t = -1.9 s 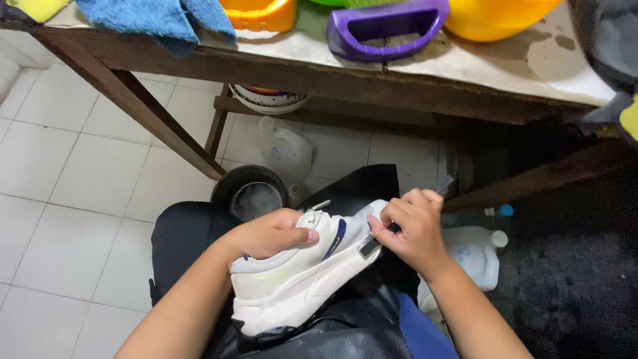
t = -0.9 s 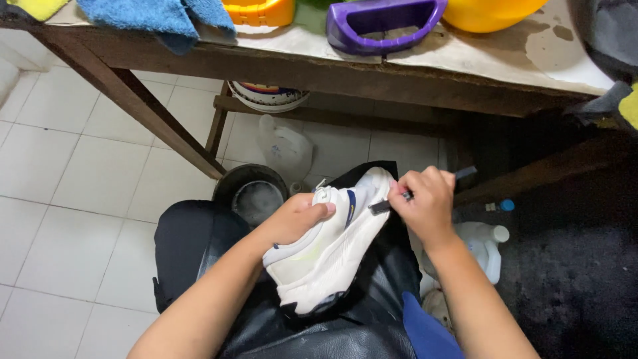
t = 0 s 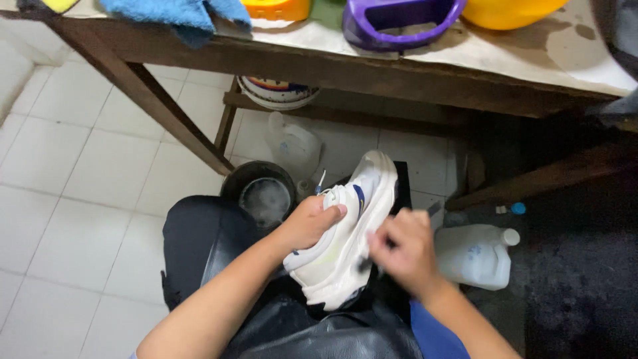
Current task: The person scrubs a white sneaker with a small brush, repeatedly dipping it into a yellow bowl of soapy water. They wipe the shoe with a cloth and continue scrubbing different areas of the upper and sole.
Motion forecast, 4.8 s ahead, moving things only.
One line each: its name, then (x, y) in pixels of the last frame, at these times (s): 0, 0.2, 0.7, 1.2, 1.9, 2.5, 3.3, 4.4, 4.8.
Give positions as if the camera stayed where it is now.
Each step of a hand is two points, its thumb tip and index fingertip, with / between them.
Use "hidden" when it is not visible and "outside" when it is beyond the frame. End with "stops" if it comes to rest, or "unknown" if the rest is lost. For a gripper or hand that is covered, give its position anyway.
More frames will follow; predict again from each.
small black brush: (397, 237) (408, 221) (404, 233) (375, 251) (393, 218) (394, 210) (367, 248) (392, 244) (392, 241)
left hand: (342, 206)/(347, 214) (337, 204)/(343, 211) (338, 207)/(343, 213) (341, 208)/(344, 215) (337, 206)/(342, 211) (336, 206)/(342, 211) (337, 207)/(344, 210) (331, 205)/(337, 207) (329, 205)/(337, 206)
right hand: (368, 234)/(384, 247) (381, 216)/(396, 228) (378, 219)/(391, 234) (341, 251)/(362, 261) (364, 212)/(381, 226) (365, 205)/(382, 217) (332, 251)/(356, 264) (366, 237)/(382, 254) (367, 227)/(379, 245)

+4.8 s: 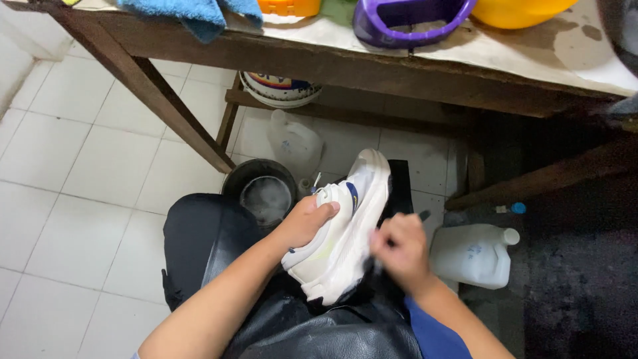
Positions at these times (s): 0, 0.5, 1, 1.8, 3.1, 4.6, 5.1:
small black brush: (396, 242) (390, 257) (401, 236) (409, 229) (398, 243) (388, 230) (403, 208)
right hand: (372, 228)/(383, 246) (364, 244)/(380, 264) (379, 220)/(390, 238) (387, 210)/(399, 227) (377, 228)/(392, 246) (357, 229)/(377, 242) (375, 206)/(391, 215)

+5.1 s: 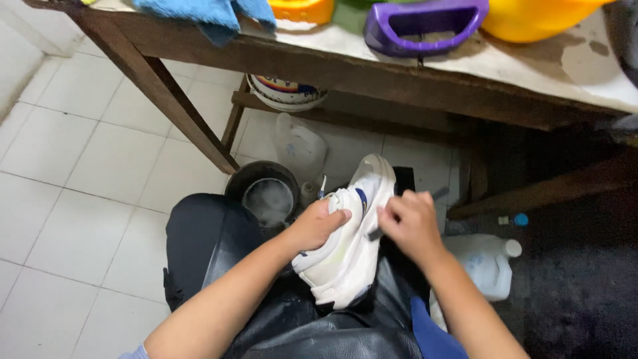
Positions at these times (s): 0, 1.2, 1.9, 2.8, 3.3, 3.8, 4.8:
small black brush: (407, 214) (403, 218) (394, 245) (394, 255) (430, 203) (444, 194) (427, 256)
right hand: (378, 212)/(394, 221) (376, 210)/(392, 221) (360, 247)/(381, 259) (369, 243)/(384, 262) (402, 178)/(414, 198) (419, 170)/(433, 185) (397, 236)/(406, 252)

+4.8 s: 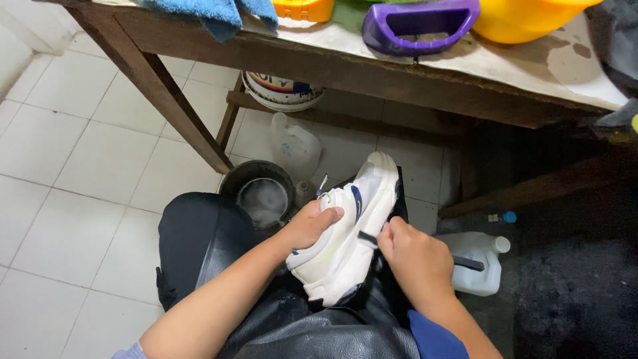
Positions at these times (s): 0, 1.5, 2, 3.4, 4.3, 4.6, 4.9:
white sneaker: (344, 235) (470, 124) (484, 143) (360, 202) (334, 221) (338, 219) (331, 224)
small black brush: (421, 251) outside outside stops
gray and yellow cloth: (616, 62) (616, 62) (601, 85) (382, 218) (390, 213) (391, 184) (423, 202)
left hand: (339, 209)/(341, 217) (506, 43)/(508, 62) (522, 74)/(529, 84) (360, 188)/(368, 200) (345, 193)/(345, 199) (345, 188)/(347, 196) (327, 205)/(322, 211)
right hand: (391, 232)/(400, 247) outside (636, 66)/outside (367, 267)/(349, 254) (370, 253)/(360, 229) (388, 209)/(386, 195) (429, 182)/(434, 177)

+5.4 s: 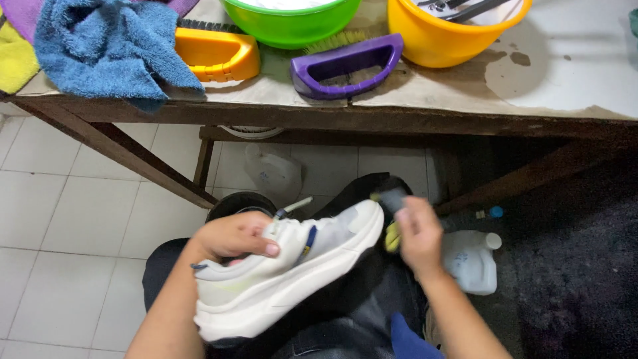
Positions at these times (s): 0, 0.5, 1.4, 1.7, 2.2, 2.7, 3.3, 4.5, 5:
white sneaker: (287, 269) (272, 260) (489, 145) (498, 151) (476, 164) (496, 182) (380, 135) (345, 88) (320, 124)
small black brush: (480, 9) (480, 9) (480, 9) (480, 9) (480, 9) (480, 9) (480, 9) outside outside
gray and yellow cloth: (392, 211) (375, 191) (600, 23) (549, 98) outside stops
left hand: (279, 253)/(274, 257) (258, 240)/(251, 250) (498, 51)/(499, 77) (543, 43)/(541, 82) (509, 49)/(515, 93) (425, 77)/(503, 40) (327, 162)/(376, 116) (312, 110)/(345, 87) (286, 144)/(326, 112)
right hand: (403, 210)/(402, 204) (370, 203)/(366, 202) outside (555, 13)/outside outside (593, 143)/(550, 147) (518, 19)/(482, 43) outside (557, 9)/outside

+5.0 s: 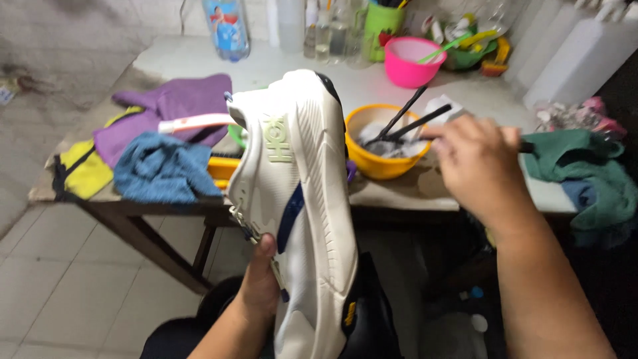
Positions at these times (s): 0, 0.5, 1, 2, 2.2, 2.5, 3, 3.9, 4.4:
white sneaker: (299, 219) (263, 342) (279, 345) stops
small black brush: (469, 142) (365, 295) (331, 328) outside (315, 337) (307, 357) (323, 324) (313, 349) (326, 321)
left hand: (273, 235)/(305, 210) (245, 318)/(279, 310) (270, 317)/(295, 328) (265, 326)/(297, 331) (266, 327)/(296, 330) (267, 326)/(296, 329) (270, 323)/(292, 332) (268, 326)/(296, 331) (267, 326)/(298, 333)
right hand: (441, 151)/(423, 141) (358, 291)/(365, 291) (304, 353)/(320, 349) outside (299, 350)/(309, 350) outside (305, 347)/(314, 344) outside/(305, 358) (306, 343)/(313, 340)

